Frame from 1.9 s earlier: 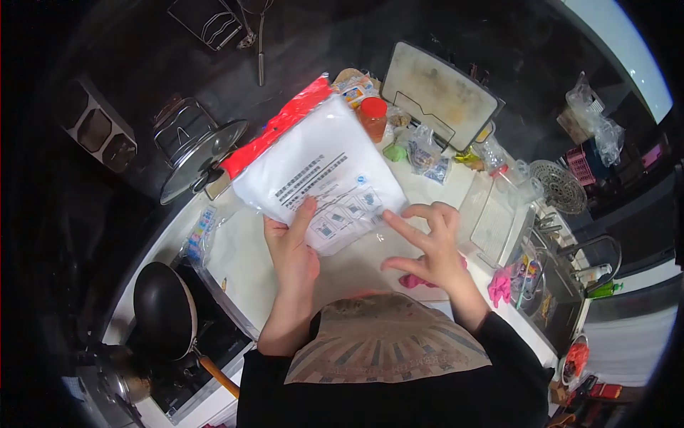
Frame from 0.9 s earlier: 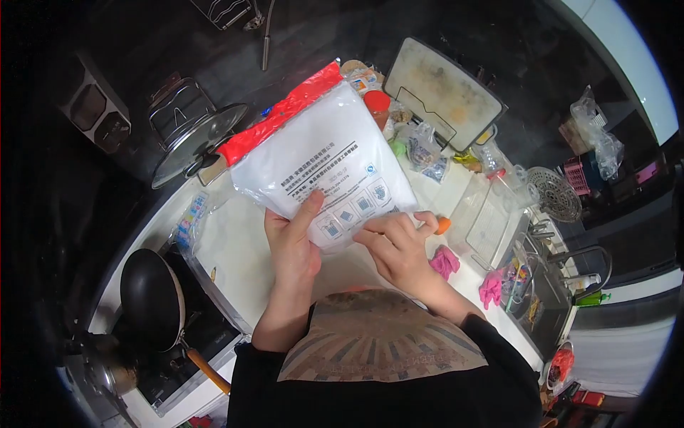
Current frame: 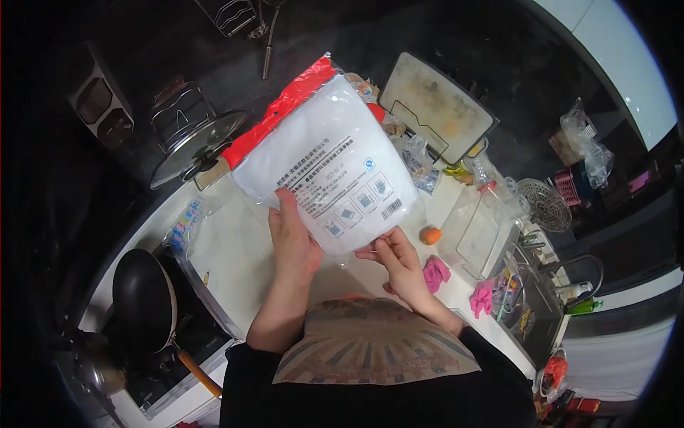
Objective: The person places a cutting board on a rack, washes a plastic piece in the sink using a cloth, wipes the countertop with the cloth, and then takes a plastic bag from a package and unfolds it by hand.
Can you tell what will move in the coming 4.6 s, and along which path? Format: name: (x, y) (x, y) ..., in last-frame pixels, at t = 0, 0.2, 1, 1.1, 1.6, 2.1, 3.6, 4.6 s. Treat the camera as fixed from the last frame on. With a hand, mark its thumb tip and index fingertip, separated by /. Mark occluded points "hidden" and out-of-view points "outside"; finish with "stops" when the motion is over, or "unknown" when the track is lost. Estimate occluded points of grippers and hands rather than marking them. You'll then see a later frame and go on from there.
white bag package with red header: (323, 163) (325, 164) (334, 186) (332, 184) (307, 186) (282, 206) (290, 279) (290, 279)
clear plastic bag: hidden hidden (387, 238) (390, 243) (412, 233) (426, 242) (428, 286) (414, 244)
left hand: (287, 187)/(298, 169) (274, 192)/(302, 171) (278, 199)/(310, 178) (277, 199)/(309, 179) (260, 199)/(286, 177) (243, 217)/(266, 198) (363, 258)/(365, 233) (310, 215)/(332, 215)
right hand: (375, 245)/(369, 227) (379, 238)/(375, 218) (403, 238)/(404, 232) (416, 239)/(417, 234) (482, 245)/(480, 238) (509, 225)/(509, 219) (507, 267)/(491, 251) (505, 248)/(505, 227)

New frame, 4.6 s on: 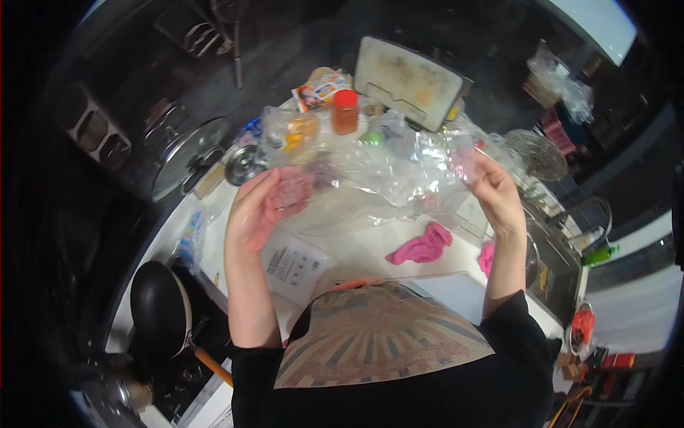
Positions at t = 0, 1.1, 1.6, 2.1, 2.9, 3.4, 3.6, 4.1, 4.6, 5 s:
clear plastic bag: (374, 182) (313, 153) (290, 160) (288, 160) (299, 159) (306, 153) (309, 149) (310, 162) (311, 155) (331, 156)
left hand: (274, 172)/(297, 171) (224, 173)/(204, 154) (202, 180)/(186, 169) (198, 181)/(185, 170) (197, 177)/(194, 158) (206, 173)/(203, 150) (222, 182)/(206, 151) (221, 172)/(206, 150) (227, 179)/(207, 152) (296, 172)/(283, 158)
right hand: (473, 175)/(469, 156) (395, 143)/(394, 137) (357, 146)/(352, 127) (361, 166)/(351, 137) (385, 153)/(374, 148) (399, 143)/(397, 145) (406, 136)/(408, 138) (411, 127)/(403, 131) (406, 133)/(404, 133) (376, 153)/(383, 149)

